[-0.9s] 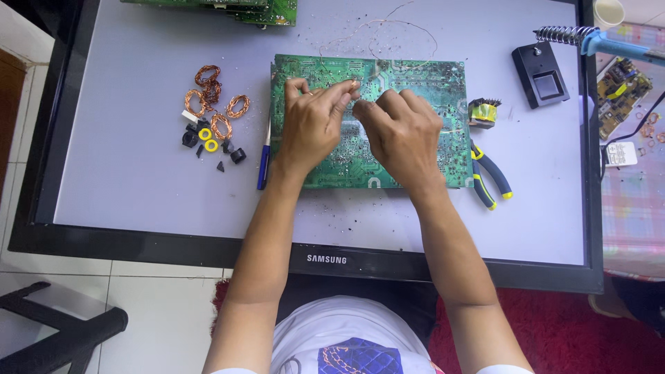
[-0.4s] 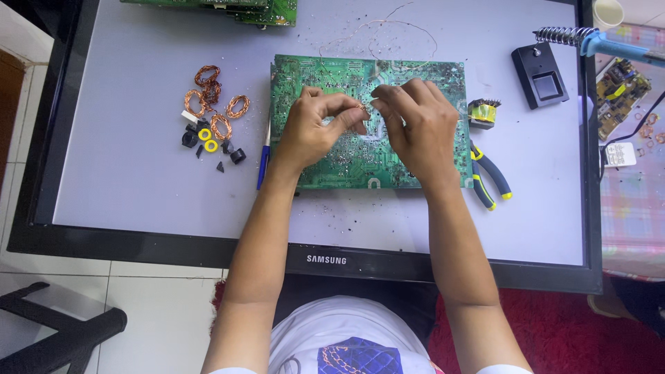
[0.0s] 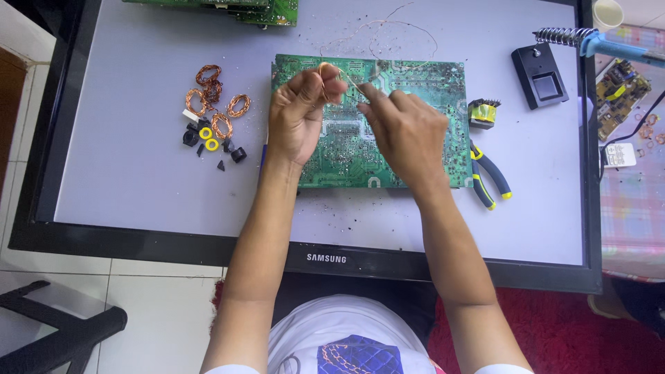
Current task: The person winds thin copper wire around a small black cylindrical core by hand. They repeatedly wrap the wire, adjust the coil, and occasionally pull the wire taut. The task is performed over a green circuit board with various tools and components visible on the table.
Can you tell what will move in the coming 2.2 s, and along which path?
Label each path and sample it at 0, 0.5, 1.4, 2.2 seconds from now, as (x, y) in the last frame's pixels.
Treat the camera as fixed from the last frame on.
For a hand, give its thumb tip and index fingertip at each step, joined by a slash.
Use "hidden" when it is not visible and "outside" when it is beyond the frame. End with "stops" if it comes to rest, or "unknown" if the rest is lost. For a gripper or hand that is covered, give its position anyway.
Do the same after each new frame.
thin copper wire coil: (326, 73) (352, 82) (344, 96) (324, 67)
left hand: (318, 81)/(331, 71) (352, 95)/(355, 75) (335, 93)/(352, 96) (331, 82)/(329, 62)
right hand: (360, 104)/(362, 88) (365, 110)/(358, 113) (366, 104)/(363, 105) (355, 121)/(358, 131)

